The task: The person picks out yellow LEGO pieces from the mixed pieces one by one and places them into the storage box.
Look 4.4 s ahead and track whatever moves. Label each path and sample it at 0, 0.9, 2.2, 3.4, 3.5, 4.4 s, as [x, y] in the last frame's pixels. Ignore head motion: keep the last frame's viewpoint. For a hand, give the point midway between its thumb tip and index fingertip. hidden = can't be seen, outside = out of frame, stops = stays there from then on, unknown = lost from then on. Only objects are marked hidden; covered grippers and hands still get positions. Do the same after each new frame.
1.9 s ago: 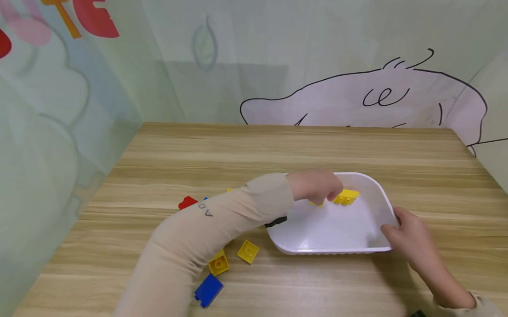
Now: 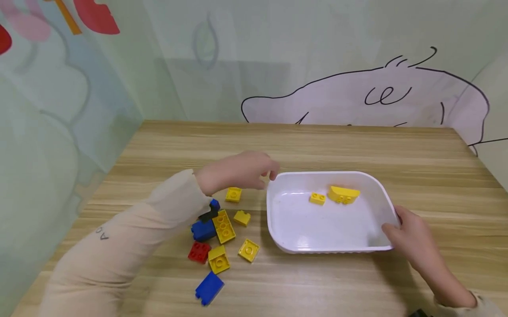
yellow square LEGO brick: [233, 195] [238, 192] [244, 179] [286, 178] [289, 179] [320, 187]
left hand: [260, 184] [236, 194] [239, 184] [278, 184] [282, 185] [310, 192]

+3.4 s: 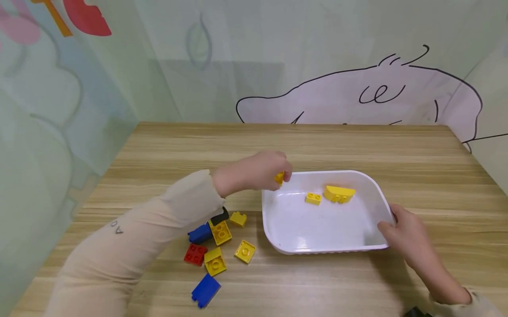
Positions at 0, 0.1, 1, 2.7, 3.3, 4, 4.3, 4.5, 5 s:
yellow square LEGO brick: [280, 178] [283, 179] [314, 187] [343, 210] [344, 217] [348, 223] [349, 225] stops
left hand: [273, 185] [277, 185] [305, 192] [329, 211] [331, 217] [336, 222] [338, 223] stops

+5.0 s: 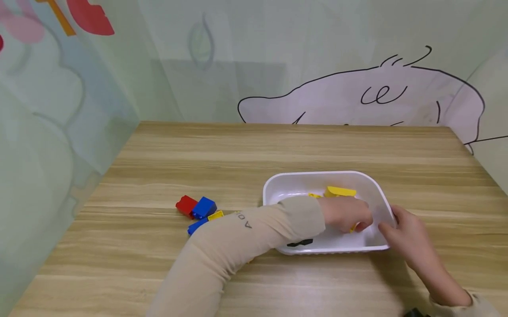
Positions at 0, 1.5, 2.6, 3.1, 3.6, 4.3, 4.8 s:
left hand: [342, 225] [337, 216] [304, 200] [284, 198] [257, 196] [241, 214] [243, 222]

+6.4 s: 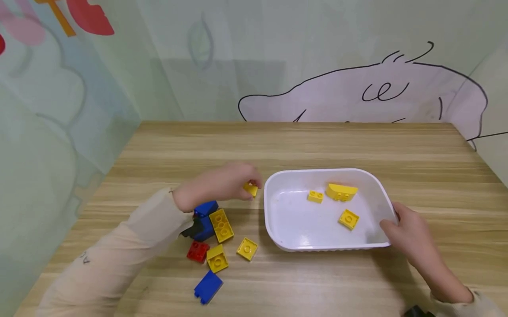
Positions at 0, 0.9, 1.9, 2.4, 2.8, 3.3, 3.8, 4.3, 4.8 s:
small yellow LEGO brick: [251, 189] [281, 182] [318, 183] [323, 192] [330, 199] [336, 207] [337, 218] [335, 217] [332, 217]
left hand: [248, 196] [276, 188] [309, 192] [314, 199] [321, 201] [325, 205] [325, 218] [323, 218] [321, 218]

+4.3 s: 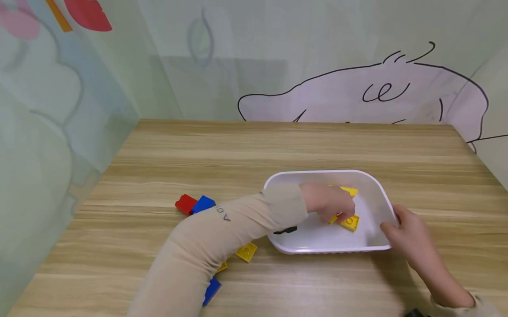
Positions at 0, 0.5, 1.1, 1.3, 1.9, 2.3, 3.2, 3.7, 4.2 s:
left hand: [321, 219] [319, 219] [320, 219] [321, 218] [320, 218] [315, 216] [294, 214] [287, 214] [258, 210]

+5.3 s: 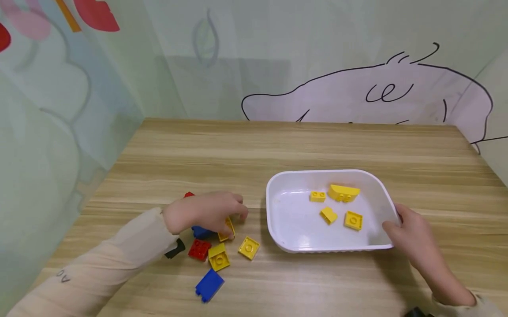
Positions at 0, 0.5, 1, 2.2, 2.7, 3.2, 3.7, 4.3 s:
long rectangular yellow LEGO brick: [227, 229] [230, 226] [235, 222] [258, 208] [280, 204] [296, 202] [305, 202] [307, 199]
left hand: [230, 230] [228, 233] [232, 229] [250, 212] [271, 208] [289, 206] [299, 206] [304, 207]

